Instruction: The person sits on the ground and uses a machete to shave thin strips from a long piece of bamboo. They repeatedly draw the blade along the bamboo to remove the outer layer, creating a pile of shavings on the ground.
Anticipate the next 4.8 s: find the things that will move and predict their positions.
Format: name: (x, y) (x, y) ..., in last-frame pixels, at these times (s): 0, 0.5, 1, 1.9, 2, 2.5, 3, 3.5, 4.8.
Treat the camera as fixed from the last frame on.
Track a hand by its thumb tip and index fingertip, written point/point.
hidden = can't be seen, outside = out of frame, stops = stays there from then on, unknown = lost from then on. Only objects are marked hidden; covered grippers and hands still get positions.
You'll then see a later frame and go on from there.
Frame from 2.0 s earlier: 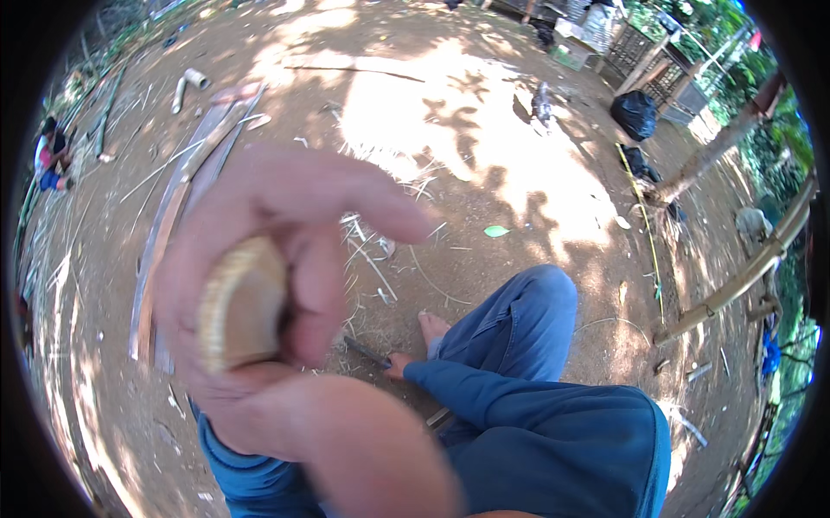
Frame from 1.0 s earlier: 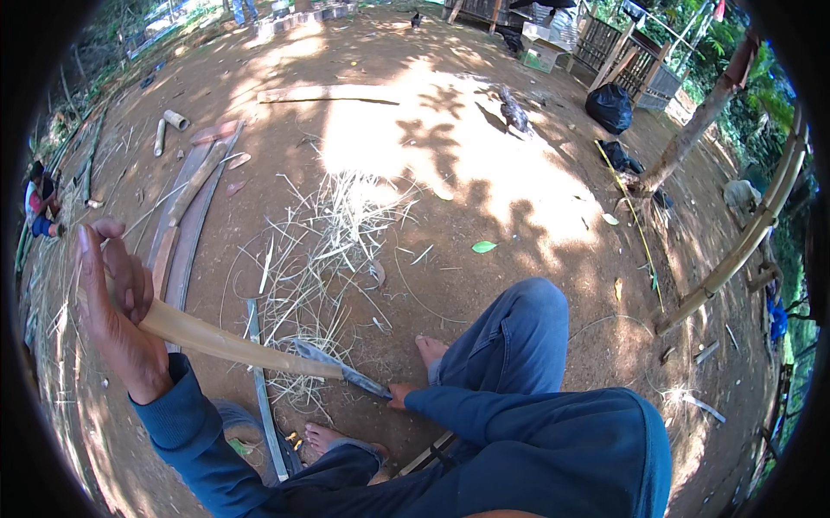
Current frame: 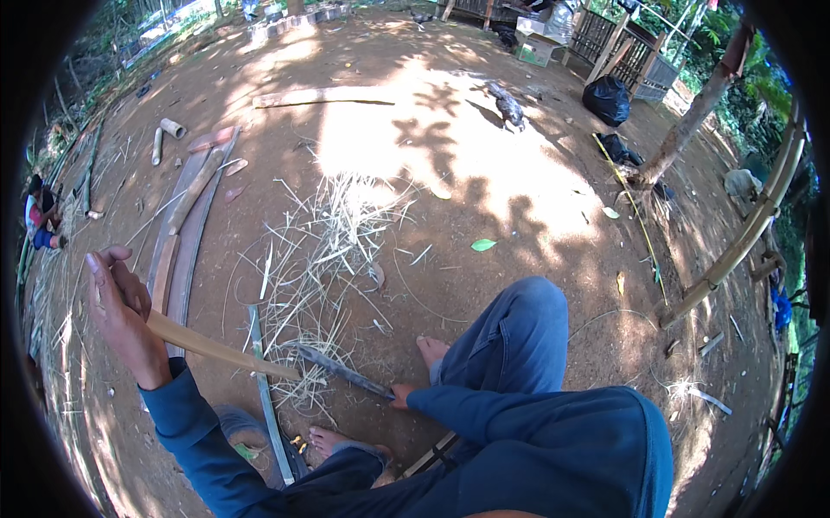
left hand: (90, 257)/(123, 252) (85, 261)/(114, 253) (85, 259)/(113, 253) (89, 260)/(111, 253) (89, 260)/(110, 254) (87, 260)/(108, 255) (88, 256)/(110, 254) (90, 258)/(110, 252) (83, 264)/(103, 257)

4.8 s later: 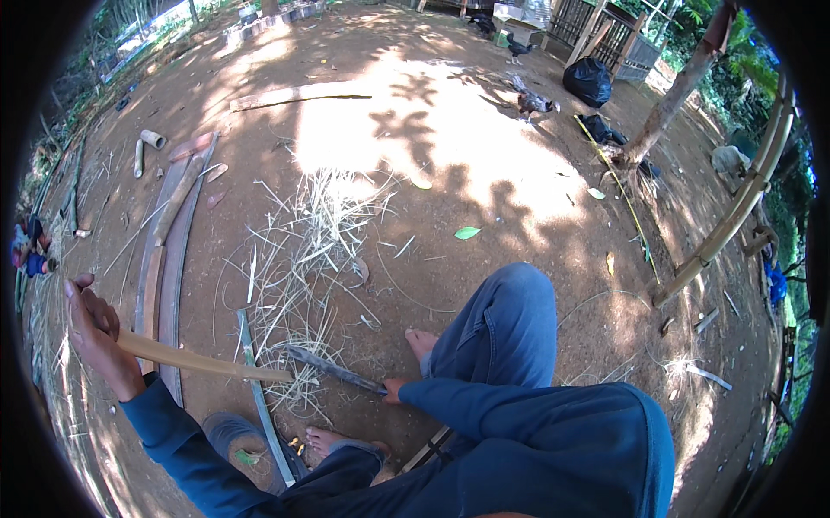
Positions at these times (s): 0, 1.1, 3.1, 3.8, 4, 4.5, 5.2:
long bamboo strip: (204, 364) (201, 367) (186, 378) (229, 451) (229, 462) (232, 457) (232, 451)
machete: (336, 370) (335, 372) (341, 379) (234, 431) (234, 460) (255, 418) (297, 383)
left hand: (69, 285)/(88, 276) (66, 293)/(83, 280) (42, 337)/(65, 302) unknown
right hand: (383, 400)/(386, 391) (382, 401)/(384, 392) (344, 397)/(352, 391) (312, 438)/(319, 433) (313, 447)/(315, 441) (322, 423)/(329, 417) (351, 394)/(355, 388)

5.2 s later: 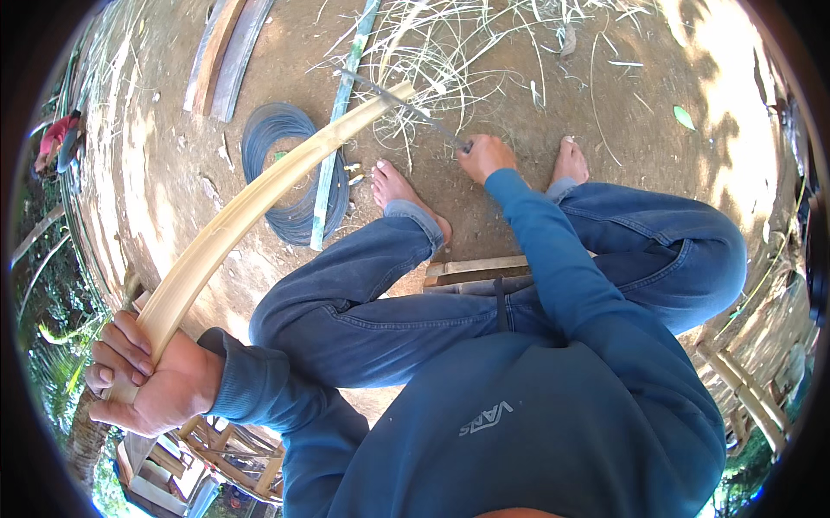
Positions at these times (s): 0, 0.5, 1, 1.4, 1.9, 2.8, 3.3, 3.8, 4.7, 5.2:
long bamboo strip: (259, 194) (232, 169) (220, 166) (219, 168) (221, 168) (223, 169) (223, 174) (234, 164) (238, 180) (249, 172)
machete: (403, 105) (432, 101) (292, 132) (313, 123) (335, 111) (336, 128) (302, 138) (406, 101) (261, 155) (320, 120)
left hand: (93, 407)/(117, 388) (79, 362)/(82, 311) (63, 334)/(71, 295) (66, 330)/(77, 277) (66, 336)/(74, 283) (76, 333)/(80, 297) (75, 347)/(79, 304) (78, 340)/(81, 299) (73, 383)/(102, 345) (74, 378)/(114, 363)
right hand: (460, 155)/(467, 150) (453, 147)/(464, 149) (385, 177)/(388, 170) (404, 164)/(410, 156) (415, 156)/(422, 151) (406, 168)/(413, 159) (397, 176)/(407, 167) (465, 154)/(473, 153) (377, 183)/(384, 175) (412, 161)/(421, 156)

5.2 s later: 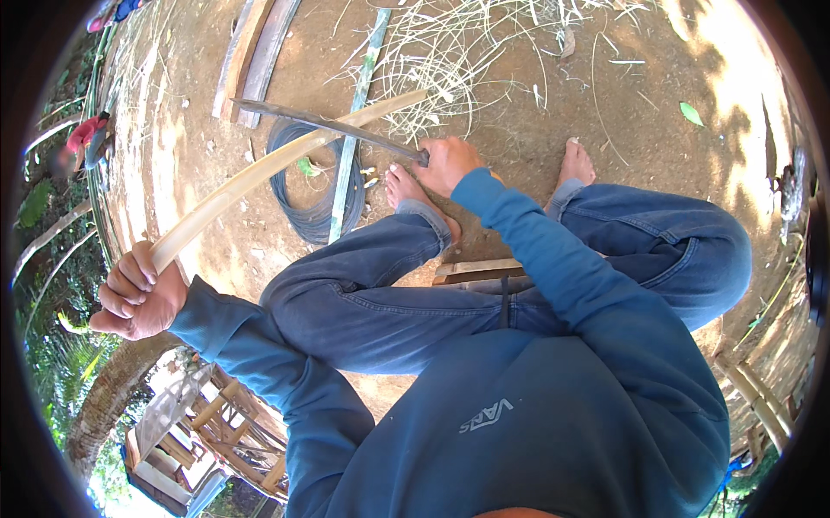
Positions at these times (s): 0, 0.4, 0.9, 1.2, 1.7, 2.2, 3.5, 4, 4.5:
long bamboo strip: (266, 167) (265, 171) (257, 165) (250, 162) (247, 152) stops
machete: (333, 126) (397, 109) (355, 119) (326, 128) (349, 116) (442, 123) (371, 113) (448, 133) (360, 118)
left hand: (92, 326)/(132, 318) (96, 327)/(130, 314) (92, 325)/(112, 272) (88, 312)/(102, 261) (98, 266)/(104, 238) (101, 265)/(108, 239) (101, 264)/(105, 263) stops
right hand: (417, 163)/(426, 158) (463, 154)/(469, 147) (487, 157)/(496, 155) (406, 174)/(413, 167) (425, 161)/(433, 157) (472, 150)/(479, 143) (438, 160)/(445, 154) (464, 156)/(471, 149) (430, 164)/(437, 159)

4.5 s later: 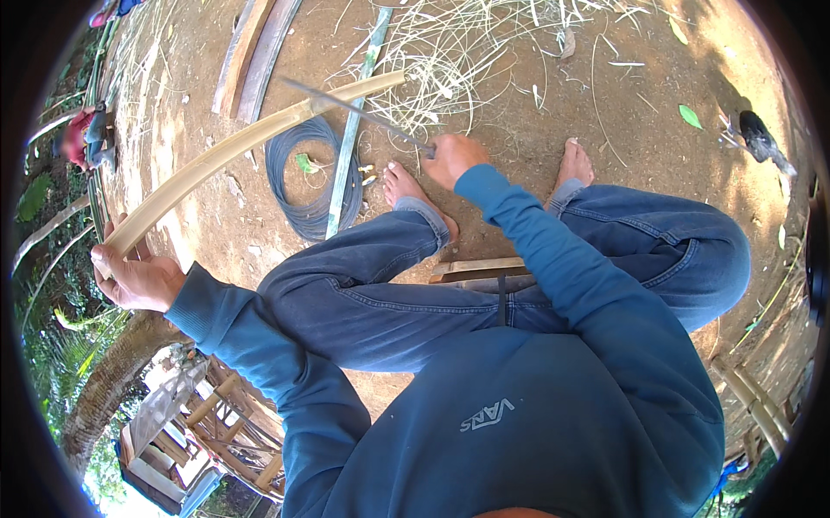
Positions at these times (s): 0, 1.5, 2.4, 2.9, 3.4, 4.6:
long bamboo strip: (249, 136) (236, 149) (231, 145) (253, 125) (217, 137) (249, 117)
machete: (361, 113) (329, 124) (467, 137) (274, 138) (333, 104) hidden
left hand: (97, 245)/(101, 249) (112, 238)/(97, 254) (111, 231)/(90, 237) (109, 225)/(92, 213) (106, 218)/(71, 226) (109, 213)/(80, 215)
right hand: (430, 160)/(437, 155) (406, 171)/(411, 166) (476, 156)/(486, 152) (380, 180)/(385, 171) (400, 162)/(412, 154) (440, 154)/(450, 153)

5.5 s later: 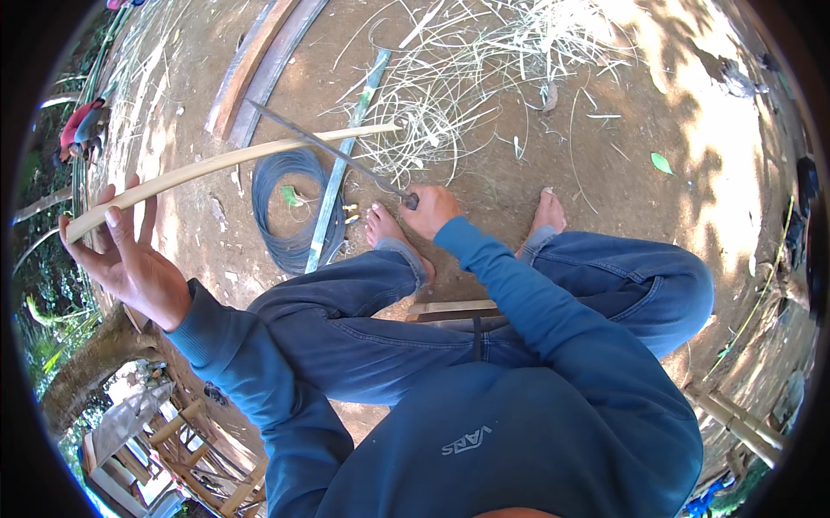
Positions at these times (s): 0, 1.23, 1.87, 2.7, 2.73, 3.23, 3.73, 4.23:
long bamboo strip: (231, 158) (309, 134) (270, 131) (234, 152) (236, 153) (247, 148) stops
machete: (332, 149) (408, 156) (334, 90) (327, 129) (331, 129) (365, 129) (453, 176) (436, 170)
left hand: (112, 209)/(76, 211) (110, 191)/(94, 186) (93, 185)/(110, 166) (116, 205)/(120, 181) (117, 205)/(121, 182) (120, 203)/(124, 182) (121, 200)/(125, 179) (118, 202)/(118, 182)
right hand: (404, 206)/(411, 200) (414, 183)/(420, 181) (391, 175)/(401, 169) (398, 194)/(405, 188) (400, 194)/(407, 188) (425, 191)/(434, 184) (467, 190)/(476, 188) (451, 194)/(456, 190)

